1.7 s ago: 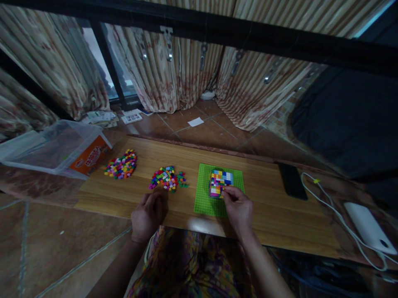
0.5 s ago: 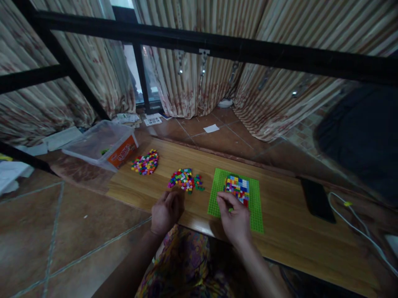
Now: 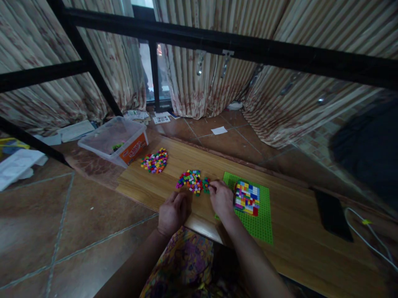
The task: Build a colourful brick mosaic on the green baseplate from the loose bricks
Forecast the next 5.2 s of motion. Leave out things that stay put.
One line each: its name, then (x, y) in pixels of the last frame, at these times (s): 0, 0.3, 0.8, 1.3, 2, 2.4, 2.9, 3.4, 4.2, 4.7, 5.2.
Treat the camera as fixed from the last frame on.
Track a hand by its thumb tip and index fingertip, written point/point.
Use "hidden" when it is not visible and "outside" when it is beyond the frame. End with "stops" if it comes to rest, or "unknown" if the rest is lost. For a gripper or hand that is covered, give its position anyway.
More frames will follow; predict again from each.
small purple brick: hidden (208, 188) (233, 200) (252, 203) (251, 202) (251, 203) (251, 204) hidden hidden hidden hidden
right hand: (212, 187)/(208, 187) (210, 187)/(208, 188) (237, 204)/(234, 201) (255, 206)/(250, 203) (252, 207)/(250, 203) (253, 206)/(251, 204) (252, 206)/(248, 206) (249, 215)/(245, 213) (198, 191)/(195, 191) (196, 190)/(193, 188) (195, 194)/(192, 193)

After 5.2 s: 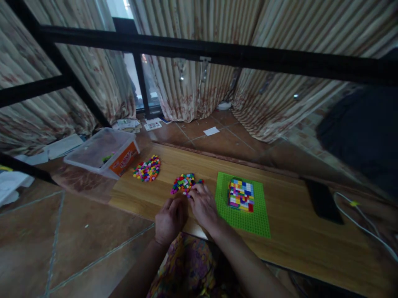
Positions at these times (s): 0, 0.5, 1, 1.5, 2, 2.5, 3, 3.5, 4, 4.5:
small pale pink brick: (188, 195) (220, 218) (254, 205) (248, 199) (247, 199) hidden hidden hidden hidden hidden
right hand: (191, 198)/(188, 197) (224, 220)/(218, 221) (256, 209)/(252, 205) (251, 204)/(244, 198) (251, 204)/(244, 198) (256, 202)/(260, 196) (249, 201)/(252, 196) (259, 201)/(258, 195) (199, 183)/(196, 182) (199, 186)/(197, 187)

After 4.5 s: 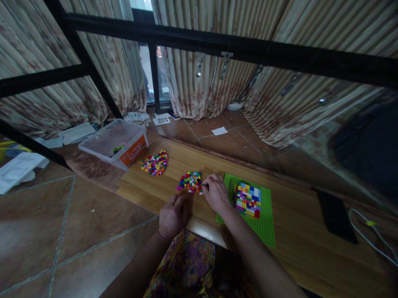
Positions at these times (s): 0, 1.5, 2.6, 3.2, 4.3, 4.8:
small dark green brick: (202, 185) (262, 209) (259, 208) (260, 212) stops
right hand: (205, 185)/(202, 186) (266, 214)/(263, 211) (264, 212)/(264, 198) (264, 211)/(267, 204) (272, 205)/(269, 203) (202, 184)/(199, 180)

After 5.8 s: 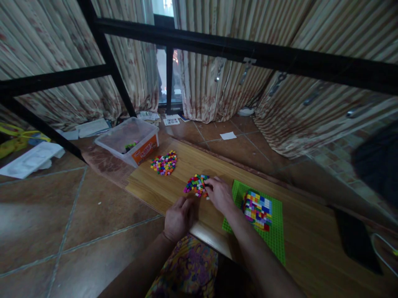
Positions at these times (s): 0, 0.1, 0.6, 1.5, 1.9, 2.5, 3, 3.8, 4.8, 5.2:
small white brick: hidden (207, 184) (216, 185) (272, 223) (269, 219) (275, 224) (267, 219) (266, 219) hidden hidden
right hand: (207, 187)/(204, 185) (208, 187)/(205, 186) (216, 191)/(212, 185) (277, 228)/(269, 224) (274, 226)/(267, 222) (279, 227)/(275, 224) (270, 220)/(268, 219) (269, 220)/(265, 218) (221, 208)/(214, 205) (209, 198)/(205, 195)

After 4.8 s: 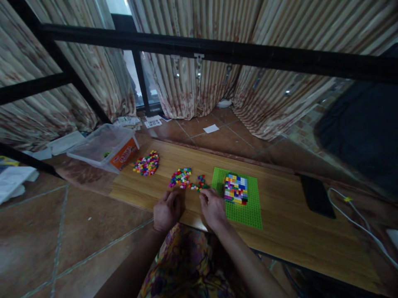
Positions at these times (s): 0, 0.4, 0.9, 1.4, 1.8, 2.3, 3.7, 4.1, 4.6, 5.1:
small red brick: hidden hidden (187, 187) (189, 196) (202, 203) (215, 211) (235, 195) (235, 196) (234, 197) hidden
left hand: (178, 198)/(179, 195) (178, 199)/(180, 196) (178, 199)/(180, 196) (188, 203)/(191, 200) (202, 209)/(203, 206) (214, 215)/(216, 206) (186, 192)/(187, 189) (185, 193)/(187, 189) (185, 193)/(187, 190) (171, 192)/(175, 187)
right hand: (203, 195)/(198, 193) (192, 188)/(188, 187) (188, 185)/(186, 188) (191, 198)/(191, 195) (204, 206)/(204, 202) (217, 212)/(215, 211) (238, 197)/(235, 197) (238, 198)/(234, 198) (238, 200)/(233, 198) (213, 205)/(208, 203)

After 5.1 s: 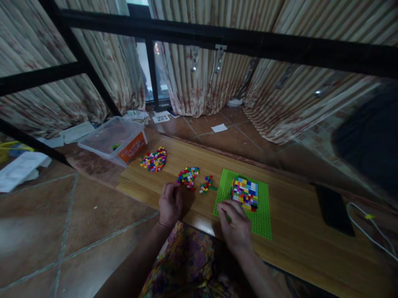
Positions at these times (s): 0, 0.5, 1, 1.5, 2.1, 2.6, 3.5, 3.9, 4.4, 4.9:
small dark red brick: hidden hidden hidden (192, 185) (254, 204) (248, 202) (247, 202) hidden hidden hidden
right hand: (221, 208)/(215, 205) (186, 187)/(183, 184) (187, 187)/(187, 185) (194, 189)/(192, 191) (259, 208)/(255, 206) (251, 205)/(249, 203) (249, 202)/(249, 203) (265, 203)/(263, 202) (210, 201)/(205, 199) (196, 189)/(198, 188)

